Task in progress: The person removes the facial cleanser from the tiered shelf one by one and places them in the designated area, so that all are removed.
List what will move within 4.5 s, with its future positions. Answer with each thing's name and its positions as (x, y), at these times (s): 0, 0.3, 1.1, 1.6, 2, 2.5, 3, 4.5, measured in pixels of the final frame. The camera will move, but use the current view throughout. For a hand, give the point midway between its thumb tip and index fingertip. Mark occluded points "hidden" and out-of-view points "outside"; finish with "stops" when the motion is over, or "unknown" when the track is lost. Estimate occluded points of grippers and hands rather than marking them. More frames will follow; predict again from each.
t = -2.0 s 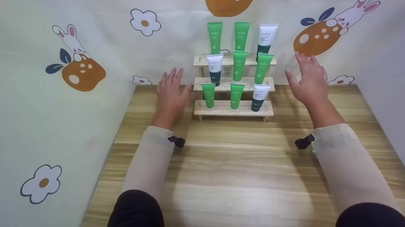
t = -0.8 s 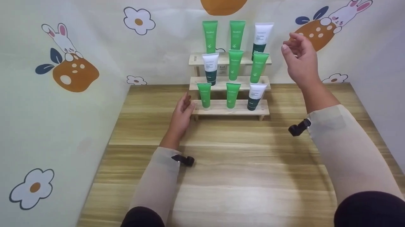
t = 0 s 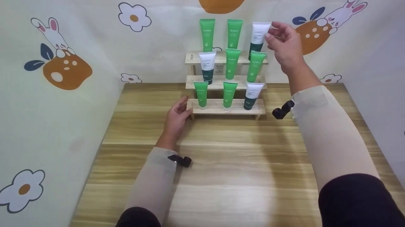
white and dark green cleanser tube: (258, 39) (258, 39) (282, 44) (286, 55) (285, 69) (280, 80) (277, 91) (277, 93)
right hand: (266, 32) (262, 34) (289, 37) (295, 46) (293, 59) (285, 71) (281, 79) (288, 64)

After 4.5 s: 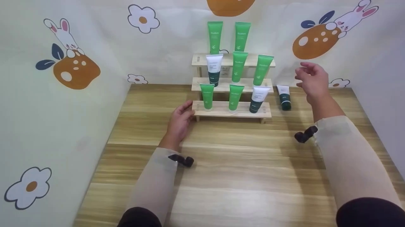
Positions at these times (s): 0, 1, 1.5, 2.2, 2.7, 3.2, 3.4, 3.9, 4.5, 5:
green cleanser tube: (241, 38) (241, 38) (241, 38) (241, 38) (245, 38) (265, 40) (275, 41) (293, 59) (300, 78) (301, 87)
right hand: (295, 68) (276, 36) (255, 31) (244, 31) (249, 31) (270, 31) (282, 32) (300, 45) (307, 66) (306, 75)

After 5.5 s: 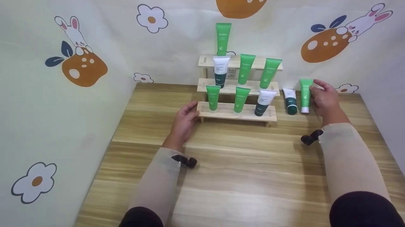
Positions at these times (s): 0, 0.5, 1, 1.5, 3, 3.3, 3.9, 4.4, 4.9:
green cleanser tube: (223, 39) (223, 39) (223, 39) (223, 39) (223, 39) (223, 39) (223, 40) (237, 41) (269, 42)
right hand: (309, 84) (310, 89) (312, 86) (310, 70) (251, 23) (236, 25) (223, 31) (237, 30) (271, 29)

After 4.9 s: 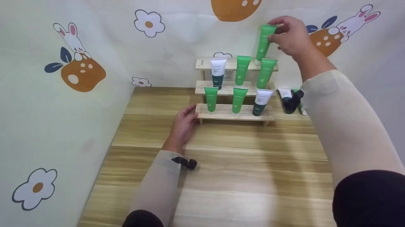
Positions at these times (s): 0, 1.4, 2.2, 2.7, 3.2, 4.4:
green cleanser tube: (264, 44) (319, 77) (320, 93) (315, 96) (315, 101) (315, 101)
right hand: (265, 31) (326, 66) (325, 80) (318, 84) (319, 87) (294, 77)

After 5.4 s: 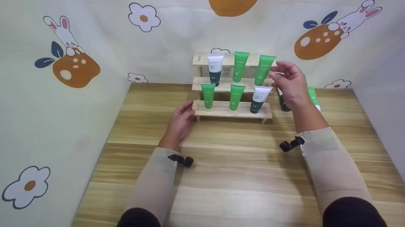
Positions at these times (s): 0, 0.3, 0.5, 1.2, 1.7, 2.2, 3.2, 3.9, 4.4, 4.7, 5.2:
green cleanser tube: (263, 70) (263, 70) (263, 70) (275, 71) (295, 78) (316, 86) (329, 91) (323, 96) (320, 98) (322, 98) (325, 98)
right hand: (271, 69) (270, 64) (267, 64) (279, 66) (301, 70) (324, 79) (334, 82) (326, 87) (324, 90) (322, 93) (328, 90)

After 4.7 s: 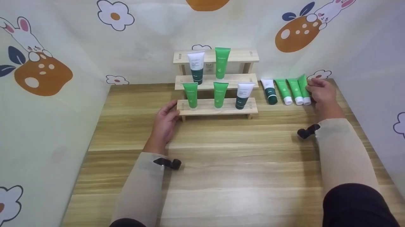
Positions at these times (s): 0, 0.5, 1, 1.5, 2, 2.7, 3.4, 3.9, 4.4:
green cleanser tube: (221, 64) (221, 64) (221, 64) (221, 64) (221, 64) (221, 64) (222, 64) (236, 66) (256, 68)
right hand: (305, 85) (310, 82) (301, 72) (273, 70) (251, 70) (234, 59) (226, 54) (241, 55) (263, 57)

